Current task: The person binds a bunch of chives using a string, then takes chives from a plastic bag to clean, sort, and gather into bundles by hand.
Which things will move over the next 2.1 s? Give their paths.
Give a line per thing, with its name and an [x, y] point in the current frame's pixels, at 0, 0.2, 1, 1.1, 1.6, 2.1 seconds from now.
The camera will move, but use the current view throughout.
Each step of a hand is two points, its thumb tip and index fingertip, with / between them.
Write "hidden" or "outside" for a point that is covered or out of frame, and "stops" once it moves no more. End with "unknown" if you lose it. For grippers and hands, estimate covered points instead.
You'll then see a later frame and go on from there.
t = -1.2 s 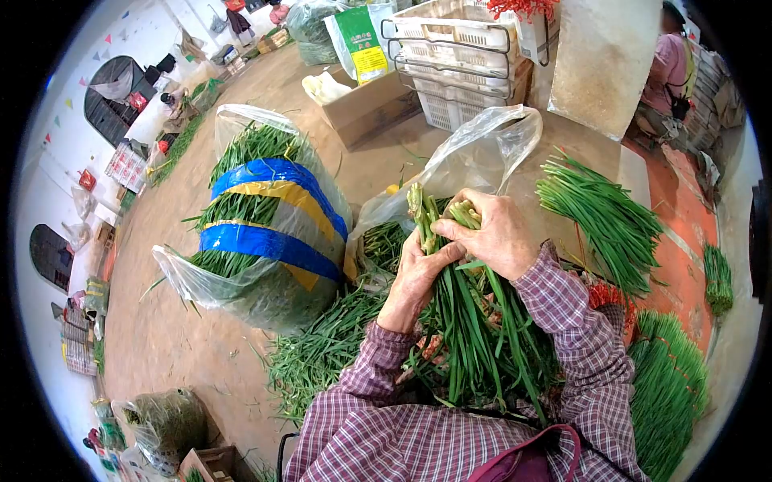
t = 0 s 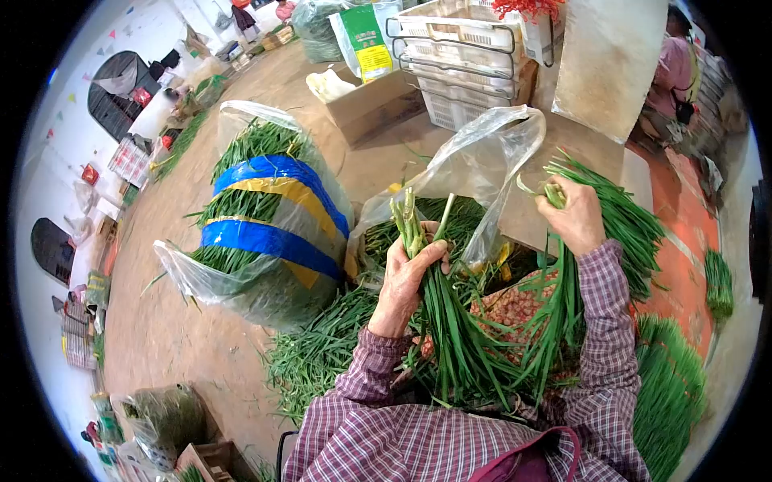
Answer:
thick bunch of chives: [442, 298] [457, 298] stops
slim bunch of chives: [564, 289] [542, 310] [512, 299] [512, 299] [514, 310] [518, 306]
left hand: [446, 242]/[441, 230] [462, 242]/[456, 224] [477, 258]/[464, 220] [473, 255]/[461, 220] [462, 248]/[454, 219] [446, 253]/[455, 223]
right hand: [536, 202]/[542, 194] [480, 238]/[494, 218] [460, 215]/[469, 216] [464, 215]/[471, 216] [452, 249]/[445, 226] [468, 242]/[473, 237]

